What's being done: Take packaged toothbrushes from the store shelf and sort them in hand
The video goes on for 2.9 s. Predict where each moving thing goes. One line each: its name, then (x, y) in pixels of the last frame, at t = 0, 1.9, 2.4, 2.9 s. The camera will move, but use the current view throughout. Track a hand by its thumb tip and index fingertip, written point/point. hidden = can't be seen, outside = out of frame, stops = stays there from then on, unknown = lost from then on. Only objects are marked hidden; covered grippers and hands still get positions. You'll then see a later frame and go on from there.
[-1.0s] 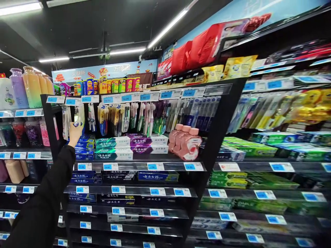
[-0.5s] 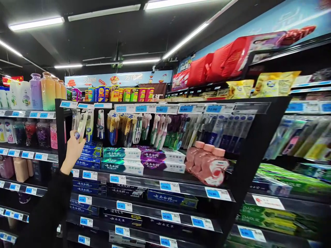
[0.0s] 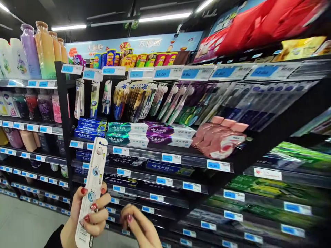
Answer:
white-backed toothbrush pack: (92, 193) hidden hidden (53, 204)
green toothbrush pack: (95, 99) (92, 96) (86, 100) (71, 161)

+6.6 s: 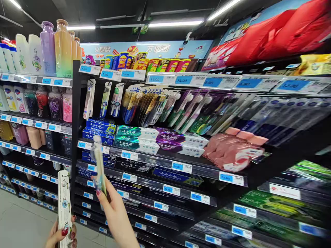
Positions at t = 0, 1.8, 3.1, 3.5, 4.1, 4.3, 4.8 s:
white-backed toothbrush pack: (64, 210) hidden hidden hidden (67, 215) (67, 218) (66, 212)
blue and green toothbrush pack: (105, 100) (105, 97) (96, 122) (100, 184) (115, 200) (114, 211) (80, 207)
right hand: (98, 187)/(95, 172) (101, 109)/(109, 105) (96, 130)/(98, 129) (102, 198)/(93, 187) (112, 204)/(106, 194) (117, 207)/(105, 206) (77, 230)/(87, 205)

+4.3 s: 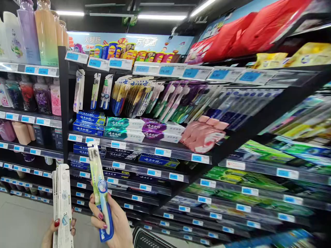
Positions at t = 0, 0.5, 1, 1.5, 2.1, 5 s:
white-backed toothbrush pack: (61, 207) (59, 203) (61, 201) (71, 202) (74, 208) hidden
blue and green toothbrush pack: (100, 192) (72, 196) (82, 196) (91, 195) (90, 196) hidden
left hand: (62, 218)/(65, 205) (66, 214)/(66, 204) (71, 212)/(63, 193) (76, 202)/(70, 192) (78, 207)/(72, 193) unknown
right hand: (107, 191)/(95, 191) (70, 217)/(79, 193) (78, 214)/(81, 199) (84, 207)/(84, 197) (89, 209)/(88, 201) (94, 100)/(96, 100)

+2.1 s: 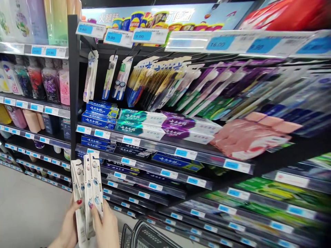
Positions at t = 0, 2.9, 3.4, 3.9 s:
white-backed toothbrush pack: (79, 200) hidden hidden (66, 197)
lime and blue toothbrush pack: (109, 78) (106, 77) (95, 159) (101, 191)
right hand: (94, 204)/(93, 195) (106, 87)/(108, 87) (101, 164)/(95, 161) (106, 193)/(99, 188)

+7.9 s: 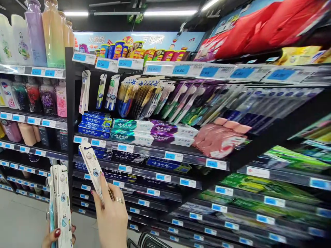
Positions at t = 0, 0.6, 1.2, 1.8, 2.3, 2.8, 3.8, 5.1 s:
white-backed toothbrush pack: (61, 208) (66, 214) (76, 220) (81, 221) (84, 222) hidden hidden hidden
lime and blue toothbrush pack: (96, 176) (89, 201) (97, 224) (109, 229) (108, 228) (106, 233) (114, 244) outside
left hand: (62, 227)/(70, 209) (75, 231)/(68, 205) (83, 233)/(74, 210) (89, 237)/(81, 210) (92, 238)/(83, 214) (103, 245)/(88, 211) outside/(99, 220) (105, 246)/(95, 215)
right hand: (95, 190)/(98, 173) (91, 216)/(87, 201) (88, 235)/(94, 207) (111, 229)/(108, 218) (110, 227)/(108, 215) (99, 236)/(104, 214) (107, 234)/(113, 222) (108, 240)/(112, 225)

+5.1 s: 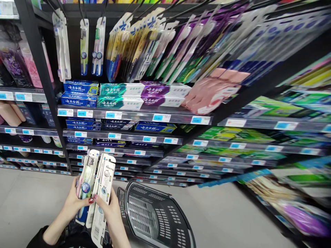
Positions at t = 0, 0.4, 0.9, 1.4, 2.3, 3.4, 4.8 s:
lime and blue toothbrush pack: (103, 198) (112, 200) (118, 200) (110, 200) (107, 203) (114, 195) (117, 201)
left hand: (93, 197)/(84, 177) (91, 193)/(86, 181) (81, 198)/(88, 185) (80, 209)/(88, 192) (95, 209)/(95, 190) (94, 194)/(97, 188) (95, 198)/(99, 198)
right hand: (96, 193)/(100, 181) (106, 190)/(108, 187) (111, 190)/(114, 186) (103, 190)/(106, 185) (97, 196)/(99, 181) (106, 185)/(109, 176) (109, 197)/(111, 187)

